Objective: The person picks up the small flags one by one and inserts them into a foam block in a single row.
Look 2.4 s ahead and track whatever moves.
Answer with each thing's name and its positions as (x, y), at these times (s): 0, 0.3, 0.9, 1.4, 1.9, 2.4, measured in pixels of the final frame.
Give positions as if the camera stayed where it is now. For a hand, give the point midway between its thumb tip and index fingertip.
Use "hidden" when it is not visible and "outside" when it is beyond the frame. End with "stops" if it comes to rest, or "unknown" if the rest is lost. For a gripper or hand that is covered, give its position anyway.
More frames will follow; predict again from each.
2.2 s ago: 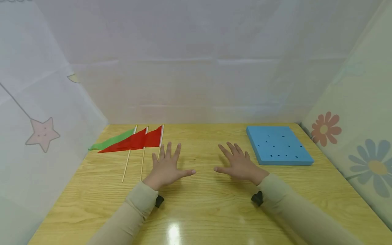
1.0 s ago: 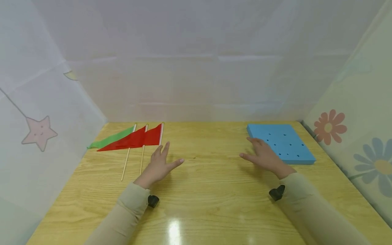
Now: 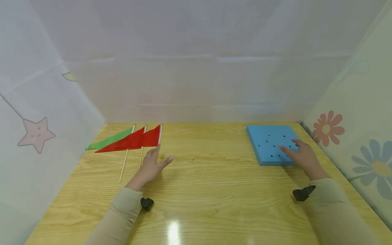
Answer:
left hand: (169, 151) (165, 154) (161, 158) (158, 161) (157, 164) (156, 164)
right hand: (292, 143) (301, 143) (314, 148) (313, 151) (311, 154) (309, 155)

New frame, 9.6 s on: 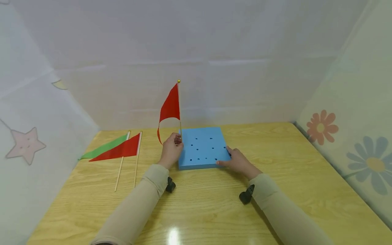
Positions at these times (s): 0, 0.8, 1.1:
left hand: (186, 141) (176, 144) (169, 144)

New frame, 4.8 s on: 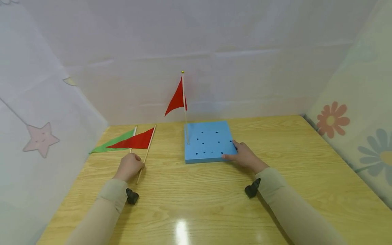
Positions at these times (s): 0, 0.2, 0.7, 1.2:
red triangular flag: (141, 141) (142, 141) (141, 137) (152, 121)
left hand: (145, 165) (144, 165) (150, 157) (161, 149)

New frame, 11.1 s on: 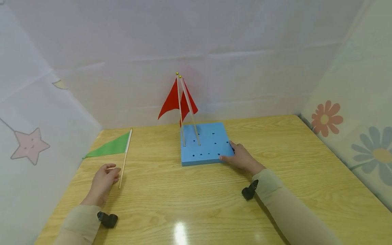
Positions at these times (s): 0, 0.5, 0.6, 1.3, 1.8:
left hand: (120, 167) (121, 170) (123, 172) stops

